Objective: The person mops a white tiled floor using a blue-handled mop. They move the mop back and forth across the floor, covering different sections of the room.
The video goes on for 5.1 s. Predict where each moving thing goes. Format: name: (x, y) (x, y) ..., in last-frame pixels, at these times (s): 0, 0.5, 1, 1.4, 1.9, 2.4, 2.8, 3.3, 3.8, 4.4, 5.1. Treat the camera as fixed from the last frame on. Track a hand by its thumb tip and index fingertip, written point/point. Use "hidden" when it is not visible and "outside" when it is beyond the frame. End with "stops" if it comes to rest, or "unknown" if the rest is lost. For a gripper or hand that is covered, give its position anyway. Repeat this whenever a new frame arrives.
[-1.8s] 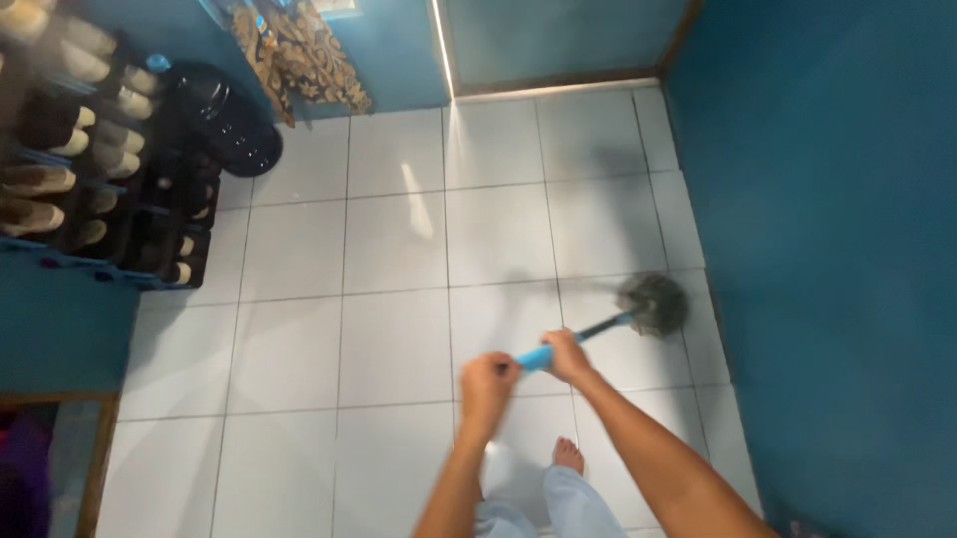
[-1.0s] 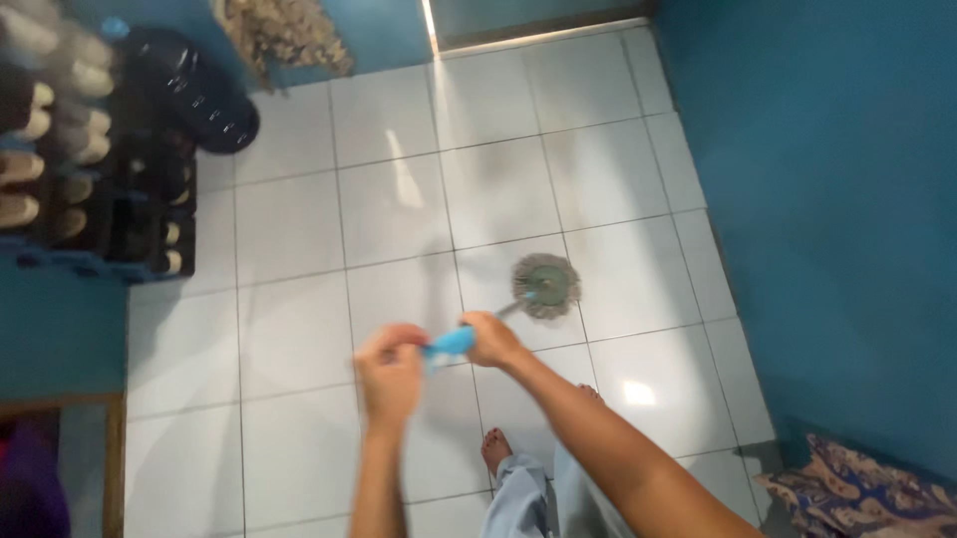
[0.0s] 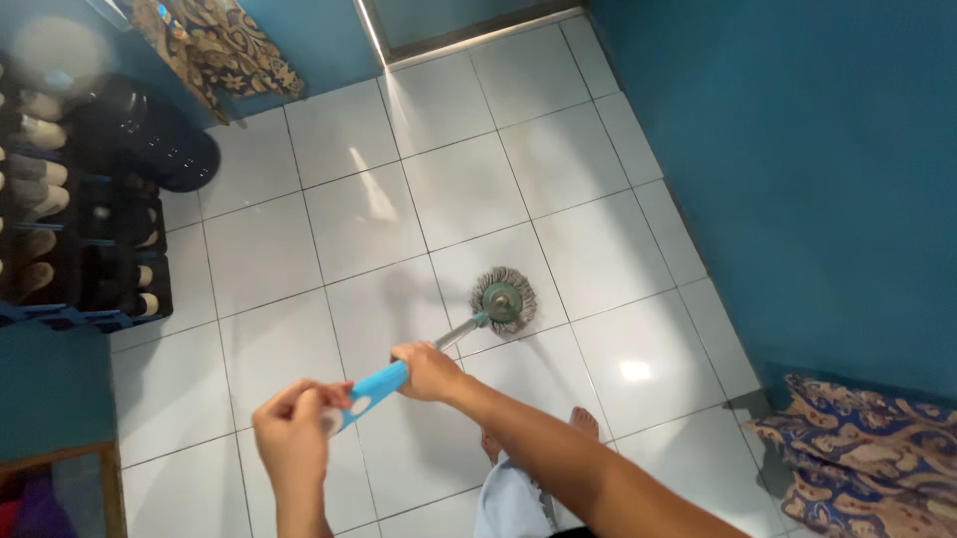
blue-handled spin mop: (449, 338) (579, 292) (606, 287) (482, 354) (620, 282) (522, 315) (369, 387) (502, 327) (392, 346) (516, 302) (559, 265)
left hand: (316, 397)/(340, 400) (506, 328)/(526, 329) (531, 342)/(545, 342) (382, 431)/(405, 435) (556, 326)/(574, 328) (436, 366)/(453, 368) (234, 461)/(263, 466) (426, 384)/(440, 389) (264, 394)/(289, 402) (427, 338)/(445, 346) (470, 308)/(474, 307)
right hand: (392, 382)/(398, 370) (532, 326)/(535, 317) (555, 323)/(552, 316) (431, 408)/(422, 395) (581, 322)/(576, 310) (481, 346)/(479, 339) (333, 420)/(333, 410) (482, 361)/(476, 351) (345, 376)/(345, 368) (480, 335)/(478, 329) (506, 304)/(504, 299)

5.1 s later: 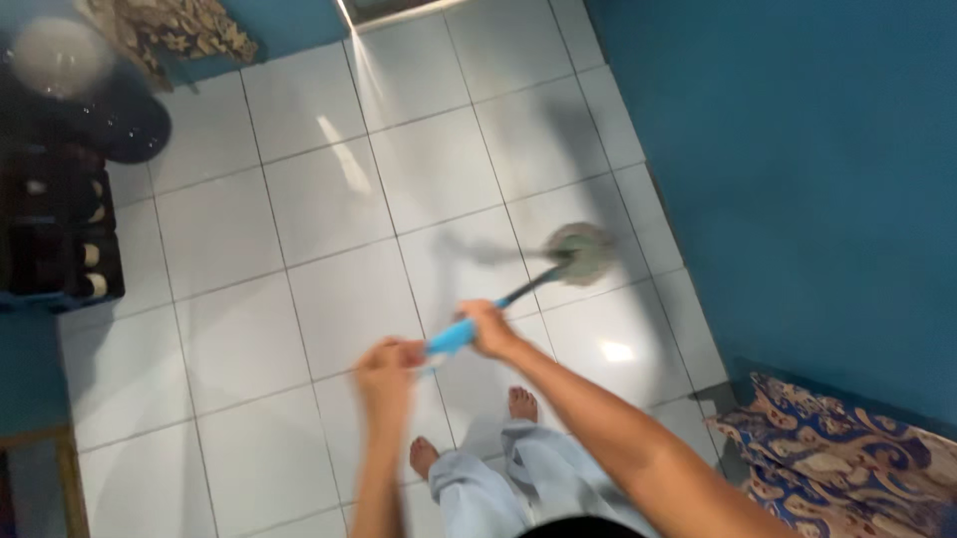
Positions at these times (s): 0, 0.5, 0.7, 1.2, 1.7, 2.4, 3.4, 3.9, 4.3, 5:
blue-handled spin mop: (514, 296) (425, 357) (503, 312) (561, 249) (395, 320) (573, 229) (373, 320) (522, 264) (481, 285) (386, 361)
left hand: (405, 348)/(410, 345) (270, 442)/(294, 450) (394, 369)/(414, 375) (480, 297)/(497, 303) (255, 393)/(285, 396) (495, 267)/(510, 275) (203, 415)/(231, 414) (402, 303)/(420, 311) (352, 334)/(365, 341) (195, 435)/(220, 440)
right hand: (462, 328)/(460, 323) (382, 400)/(373, 388) (464, 351)/(459, 341) (527, 294)/(523, 276) (351, 367)/(349, 354) (537, 270)/(534, 260) (324, 373)/(321, 361) (476, 301)/(476, 295) (431, 325)/(429, 315) (326, 400)/(328, 392)

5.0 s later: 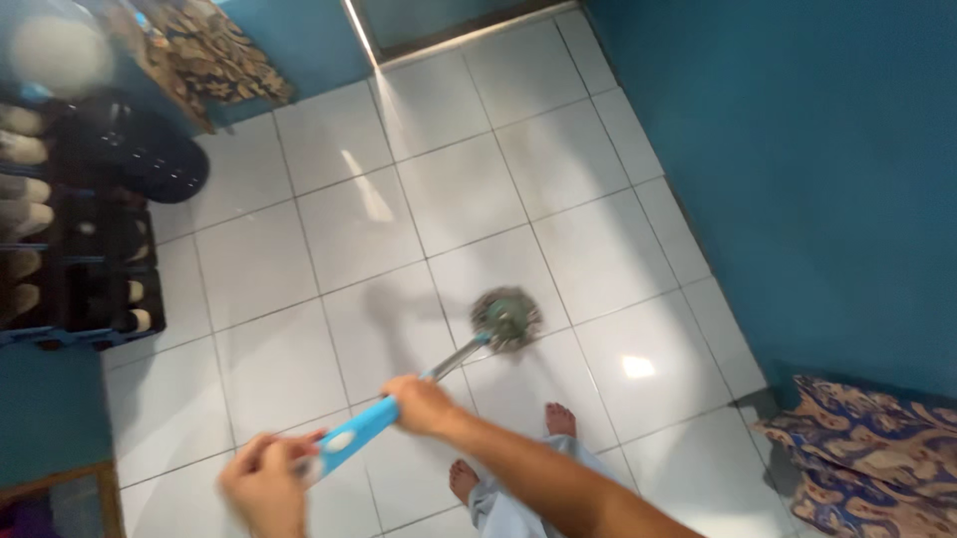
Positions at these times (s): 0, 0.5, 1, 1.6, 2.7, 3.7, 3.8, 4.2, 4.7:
blue-handled spin mop: (444, 368) (625, 281) (546, 319) (338, 443) (270, 461) (359, 350) (321, 358) (147, 412) (315, 337)
left hand: (283, 448)/(306, 451) (549, 331)/(562, 338) (433, 387)/(455, 393) outside outside (246, 415)/(250, 432) (189, 428)/(200, 442) outside (174, 408)/(185, 418)
right hand: (386, 412)/(388, 404) (584, 323)/(582, 314) (497, 364)/(497, 356) (301, 494)/(304, 480) (247, 506)/(244, 493) (351, 386)/(346, 376) (312, 393)/(309, 383) (136, 455)/(139, 447) (300, 388)/(296, 376)

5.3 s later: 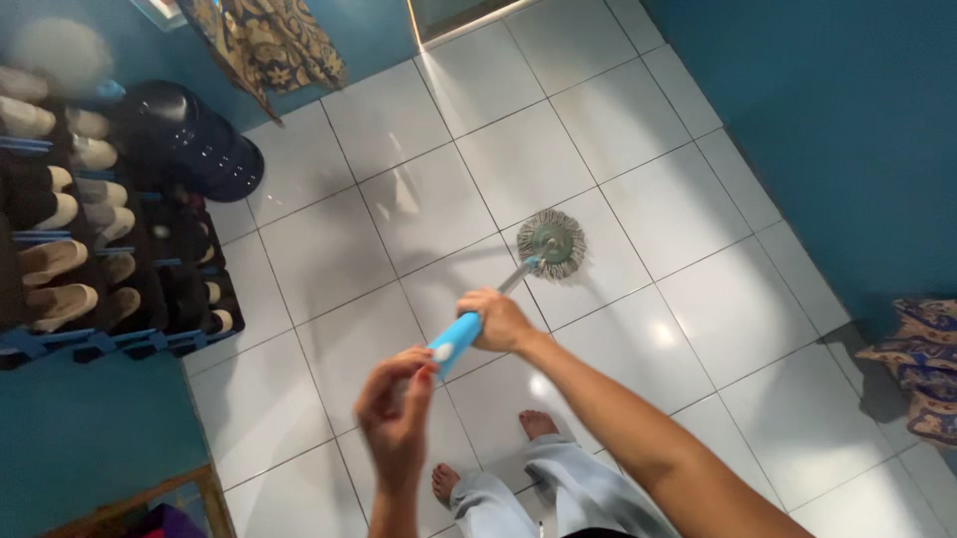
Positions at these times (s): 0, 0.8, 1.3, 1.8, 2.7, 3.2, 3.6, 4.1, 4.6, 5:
blue-handled spin mop: (507, 285) (543, 271) (374, 356) (314, 397) (326, 471) (423, 492) (523, 440) outside outside (477, 467)
left hand: (423, 370)/(426, 369) (484, 359)/(492, 356) (247, 473)/(271, 464) outside/(185, 526) outside outside (489, 511)/(504, 503) outside outside outside
right hand: (461, 325)/(466, 319) (505, 323)/(507, 314) (330, 400)/(334, 392) (288, 451)/(284, 437) (293, 513)/(290, 505) (425, 473)/(418, 461) (511, 420)/(514, 409) outside outside (470, 485)/(473, 470)

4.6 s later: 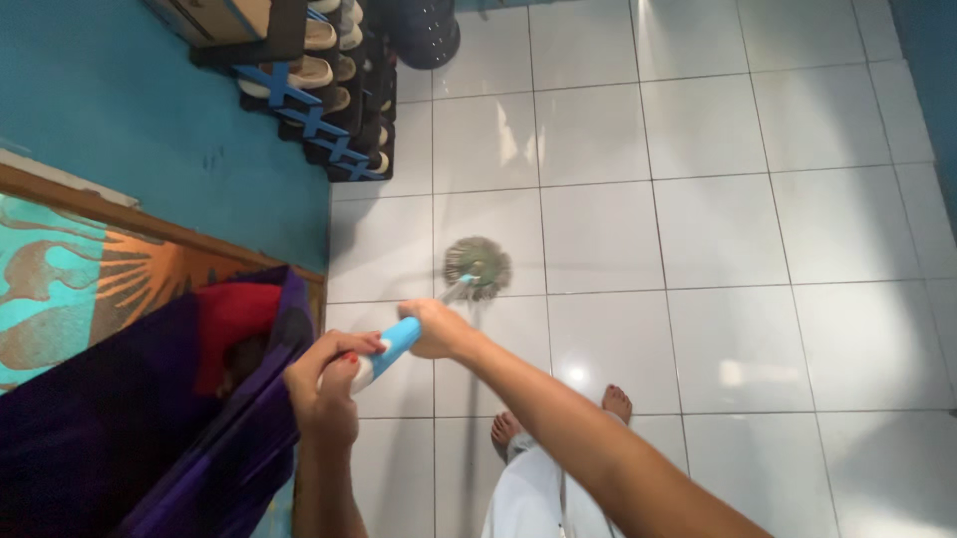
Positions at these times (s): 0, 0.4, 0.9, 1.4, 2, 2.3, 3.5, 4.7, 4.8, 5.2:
blue-handled spin mop: (446, 297) (598, 303) (504, 316) (440, 332) (603, 260) (539, 254) (646, 265) (770, 333) (808, 335) (868, 347)
left hand: (351, 364)/(376, 351) (552, 367)/(569, 356) (441, 395)/(460, 387) (345, 451)/(366, 429) (556, 332)/(571, 320) (454, 312)/(476, 307) (578, 331)/(596, 323) (682, 368)/(696, 364) (729, 378)/(745, 374) (806, 419)/(822, 417)
right hand: (405, 337)/(410, 328) (565, 340)/(573, 327) (462, 354)/(471, 344) (407, 380)/(408, 373) (571, 308)/(577, 297) (495, 299)/(499, 290) (585, 307)/(590, 298) (668, 358)/(672, 349) (706, 362)/(711, 353) (767, 379)/(774, 368)

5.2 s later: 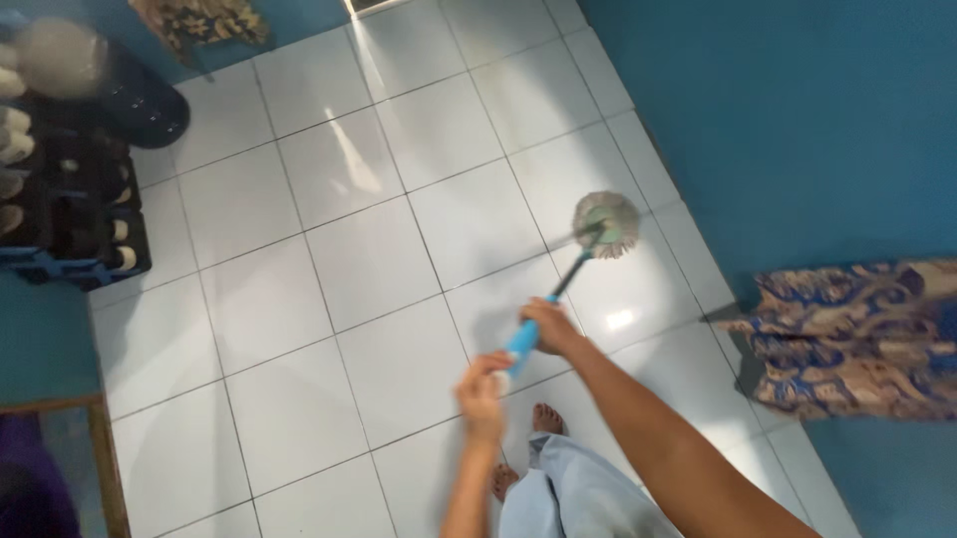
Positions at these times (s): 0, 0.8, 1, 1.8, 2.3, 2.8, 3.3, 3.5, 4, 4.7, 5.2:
blue-handled spin mop: (562, 285) (432, 395) (488, 382) (671, 299) (475, 440) (548, 409) (668, 359) (703, 326) (610, 370) (617, 384) (741, 337)
left hand: (487, 376)/(503, 369) (245, 527)/(289, 499) (334, 492)/(369, 469) (605, 364)/(623, 362) outside (426, 494)/(451, 484) (597, 417)/(611, 410) (651, 379)/(665, 375) (532, 435)/(551, 430) (517, 480)/(535, 457) (713, 395)/(720, 389)
right hand: (523, 335)/(523, 324) (374, 435)/(367, 428) (431, 415)/(424, 409) (619, 328)/(620, 315) (413, 481)/(410, 466) (482, 439)/(479, 426) (599, 379)/(598, 365) (639, 346)/(641, 335) (542, 398)/(544, 387) (548, 415)/(548, 406) (680, 354)/(684, 344)

